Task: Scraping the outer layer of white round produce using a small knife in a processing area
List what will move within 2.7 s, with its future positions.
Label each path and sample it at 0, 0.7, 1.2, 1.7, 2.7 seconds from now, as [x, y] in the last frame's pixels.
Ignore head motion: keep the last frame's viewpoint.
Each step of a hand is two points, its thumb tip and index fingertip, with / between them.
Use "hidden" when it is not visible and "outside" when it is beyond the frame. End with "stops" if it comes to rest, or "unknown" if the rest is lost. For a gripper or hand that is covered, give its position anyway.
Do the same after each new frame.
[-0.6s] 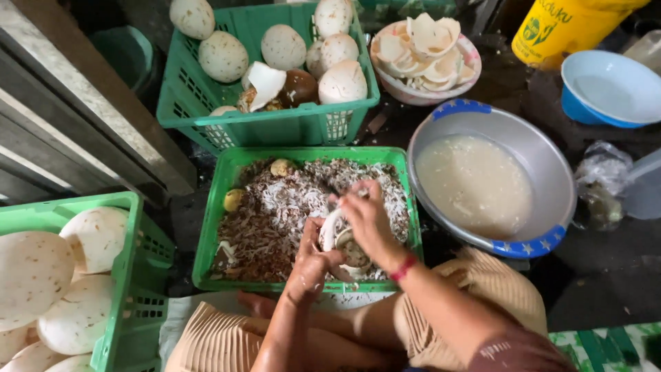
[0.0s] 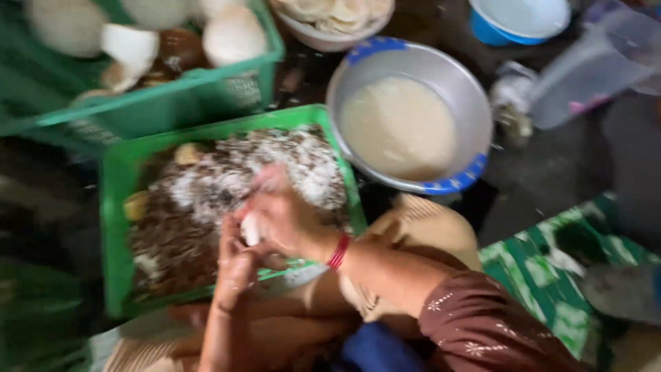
small black-handled peeling knife: [255, 187] [244, 201] [233, 216] [223, 232] [230, 202]
left hand: [266, 238]/[251, 215] [271, 241]/[258, 219] [290, 236]/[261, 213] [282, 230]/[262, 213] [279, 240]/[258, 210]

